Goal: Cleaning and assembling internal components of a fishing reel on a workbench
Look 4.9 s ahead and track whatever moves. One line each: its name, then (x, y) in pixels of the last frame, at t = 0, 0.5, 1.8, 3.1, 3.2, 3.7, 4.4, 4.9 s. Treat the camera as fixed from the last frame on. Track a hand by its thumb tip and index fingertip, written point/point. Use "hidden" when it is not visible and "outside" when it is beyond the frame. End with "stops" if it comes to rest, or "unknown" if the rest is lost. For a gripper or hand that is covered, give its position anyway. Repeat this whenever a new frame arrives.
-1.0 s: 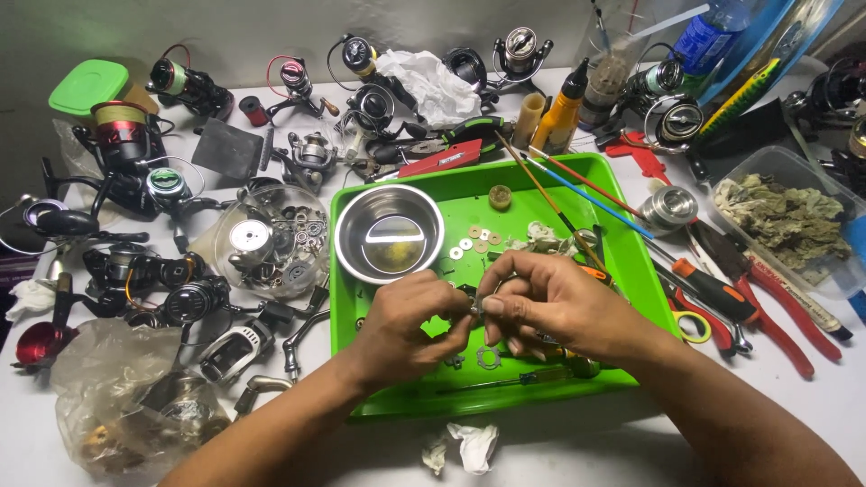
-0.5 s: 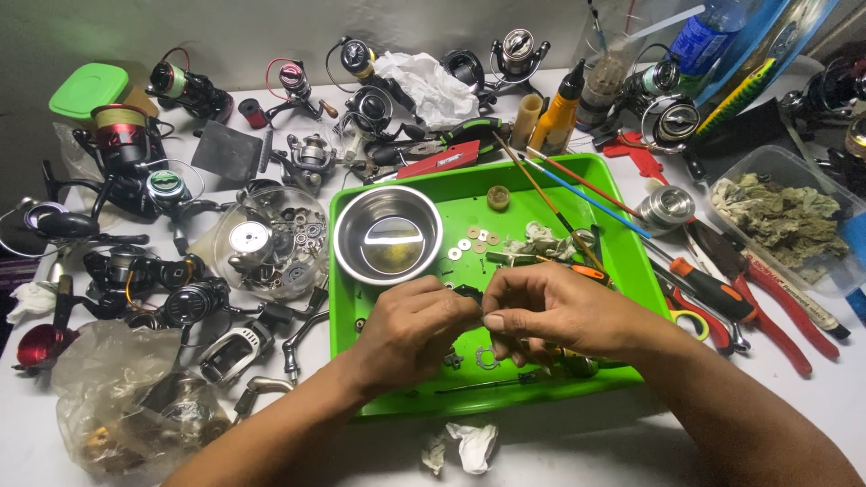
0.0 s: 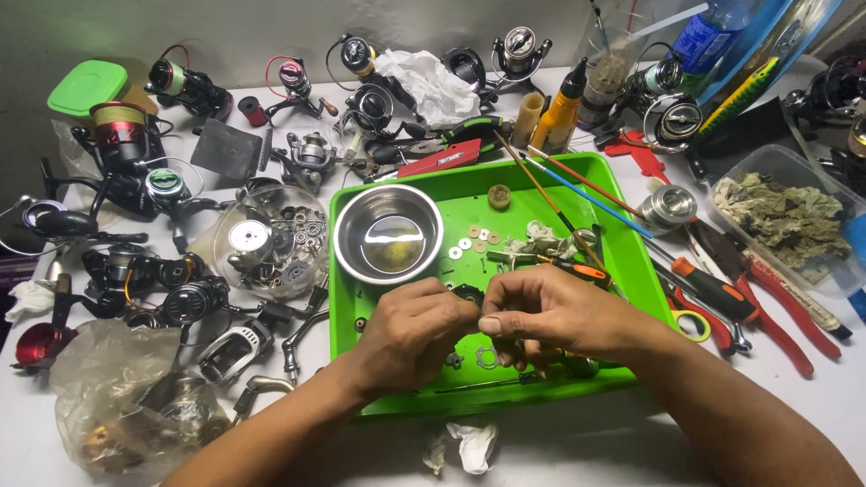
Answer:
right hand: (483, 329)/(491, 336) (486, 328)/(491, 335) (480, 329)/(491, 338) (496, 304)/(487, 308) (496, 298)/(485, 290) (481, 298)/(471, 290) (477, 302)/(472, 299) (475, 297)/(470, 290)

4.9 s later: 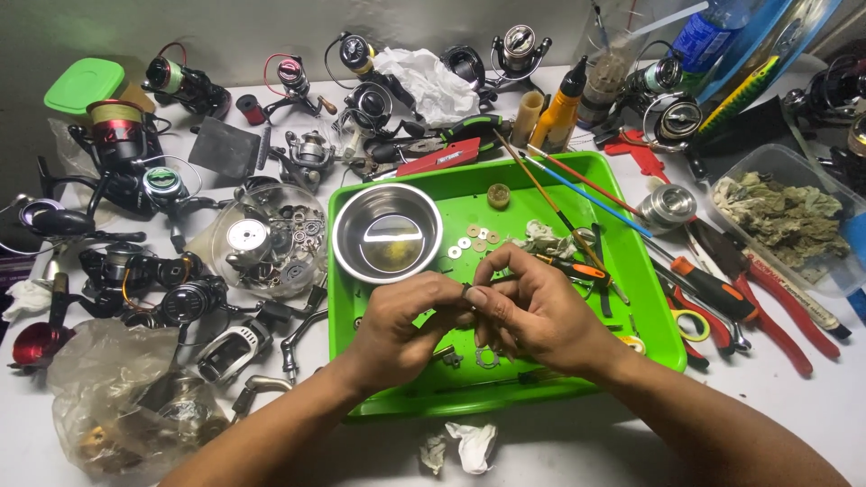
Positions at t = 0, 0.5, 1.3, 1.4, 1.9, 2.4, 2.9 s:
small gray sandpaper piece: (467, 287) (467, 285) (469, 284) (474, 274) (483, 273) (465, 285) (466, 289)
left hand: (469, 314)/(476, 309) (462, 308)/(472, 303) (459, 303)/(464, 303) (457, 302)/(462, 303) (459, 311)/(457, 303) (467, 313)/(468, 308) (465, 310)/(465, 310)
right hand: (474, 296)/(469, 290) (471, 292)/(466, 275) (477, 286)/(472, 264) (490, 275)/(480, 261) (502, 287)/(502, 282) (479, 300)/(486, 295) (476, 302)/(482, 299)

